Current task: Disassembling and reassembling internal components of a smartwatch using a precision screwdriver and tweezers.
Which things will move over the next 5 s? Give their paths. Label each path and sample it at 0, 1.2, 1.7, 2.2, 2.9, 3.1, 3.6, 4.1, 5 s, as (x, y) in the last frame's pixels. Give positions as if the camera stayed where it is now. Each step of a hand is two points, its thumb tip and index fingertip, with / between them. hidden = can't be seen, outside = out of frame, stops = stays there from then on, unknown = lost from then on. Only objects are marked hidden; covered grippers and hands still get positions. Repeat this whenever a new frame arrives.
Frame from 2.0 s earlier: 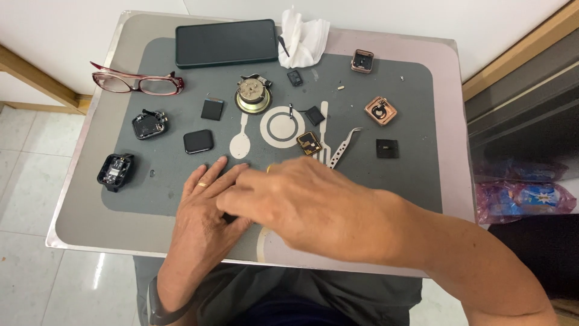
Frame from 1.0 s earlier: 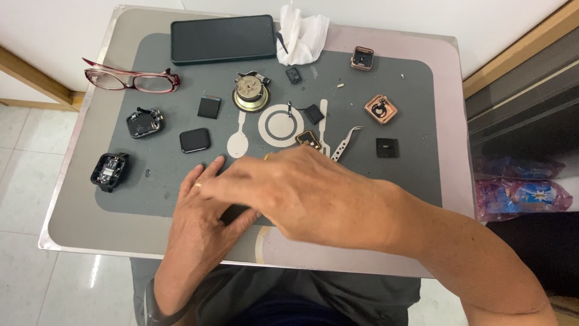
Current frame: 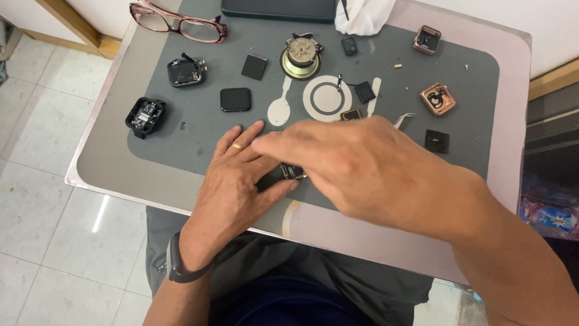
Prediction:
right hand: (312, 161)/(258, 146) (295, 133)/(290, 145) (317, 148)/(260, 131) (312, 141)/(308, 147) (300, 140)/(298, 145) (307, 157)/(261, 147) (298, 141)/(257, 123) (288, 136)/(271, 133) (308, 140)/(259, 111)

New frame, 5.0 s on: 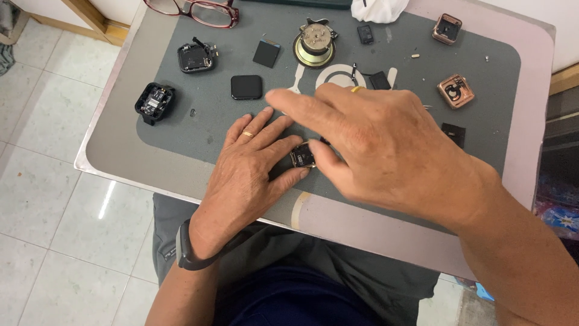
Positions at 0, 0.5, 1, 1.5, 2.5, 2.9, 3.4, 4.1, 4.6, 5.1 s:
right hand: (324, 129)/(276, 98) (311, 120)/(309, 129) (329, 134)/(274, 111) (305, 127)/(278, 111) (309, 136)/(278, 129) (314, 121)/(310, 126) (326, 150)/(266, 135) (335, 148)/(264, 123) (307, 130)/(307, 128) (327, 151)/(262, 133)

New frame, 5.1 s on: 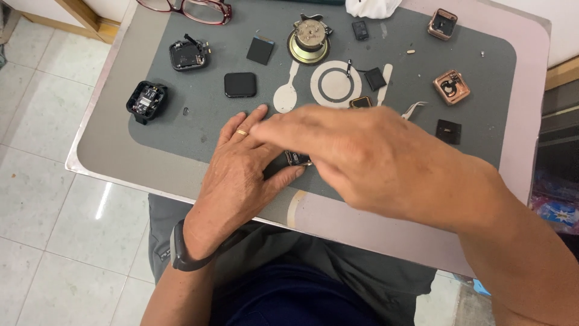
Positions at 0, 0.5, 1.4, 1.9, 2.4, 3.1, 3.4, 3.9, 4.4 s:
left hand: (300, 169)/(297, 132) (301, 169)/(296, 136) (301, 171)/(299, 134) (302, 170)/(293, 143) stops
right hand: (321, 151)/(254, 133) (294, 125)/(286, 128) (305, 133)/(265, 112) (309, 125)/(266, 109) (311, 142)/(345, 158) (312, 127)/(301, 129) (310, 135)/(290, 120) (318, 138)/(266, 110) (299, 136)/(275, 108)

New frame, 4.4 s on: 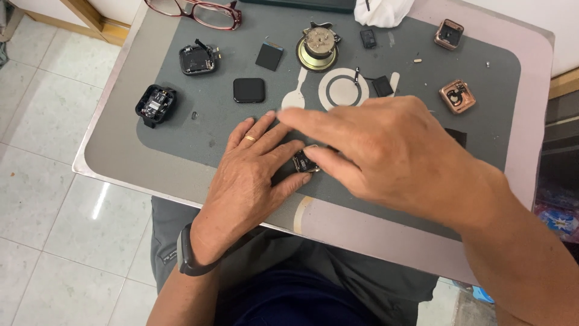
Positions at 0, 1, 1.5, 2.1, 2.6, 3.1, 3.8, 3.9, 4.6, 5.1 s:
black precision screwdriver: hidden hidden (374, 131) (383, 130) (383, 135) (419, 119) (393, 61) (393, 61) (387, 60) (392, 56)
right hand: (311, 142)/(288, 115) (318, 139)/(296, 131) (362, 119)/(340, 95) (382, 130)/(369, 77) (377, 130)/(363, 99) (405, 120)/(415, 72) (393, 58)/(417, 10) (391, 57)/(416, 12) (386, 58)/(408, 15) (392, 53)/(418, 11)

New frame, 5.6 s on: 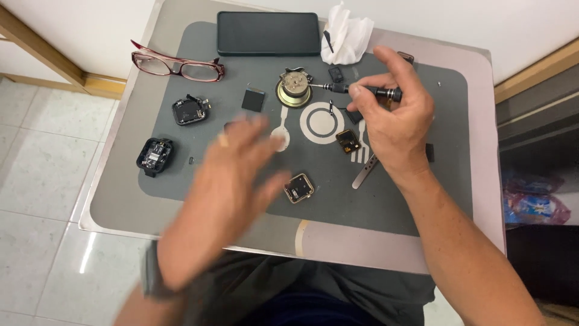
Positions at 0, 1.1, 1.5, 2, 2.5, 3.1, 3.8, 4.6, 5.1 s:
black precision screwdriver: (358, 90) (359, 84) (365, 86) (370, 115) (335, 173) (321, 172) (320, 171) (316, 174) (326, 172)
left hand: (286, 177)/(281, 139) (298, 82)/(298, 88) (296, 76)/(297, 86) (286, 196)/(269, 158) (296, 202)/(286, 175) (296, 199)/(286, 172) (295, 199)/(286, 172) (296, 199)/(286, 173) (286, 191)/(283, 177)
right hand: (357, 87)/(374, 52) (358, 78)/(376, 46) (363, 78)/(381, 46) (358, 110)/(368, 72) (328, 168)/(314, 148) (320, 164)/(302, 151) (315, 162)/(298, 150) (312, 164)/(292, 154) (315, 165)/(304, 145)

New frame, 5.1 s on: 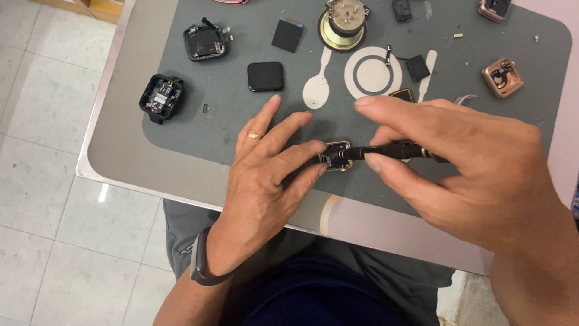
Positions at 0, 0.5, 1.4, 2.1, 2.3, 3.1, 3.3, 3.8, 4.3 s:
black precision screwdriver: (389, 152) (388, 156) (404, 157) (392, 166) (384, 166) (382, 144) (374, 147) (373, 142) (371, 143)
left hand: (322, 164)/(321, 146) (321, 158)/(316, 153) (312, 170)/(320, 157) (315, 166)/(319, 156) (313, 163)/(319, 153) (331, 176)/(318, 137) stops
right hand: (373, 139)/(367, 112) (373, 139)/(370, 113) (386, 152)/(413, 88) (376, 147)/(383, 119) (350, 150)/(355, 120) (367, 130)/(350, 106) (358, 135)/(343, 107) (360, 129)/(342, 105) (359, 132)/(338, 107)

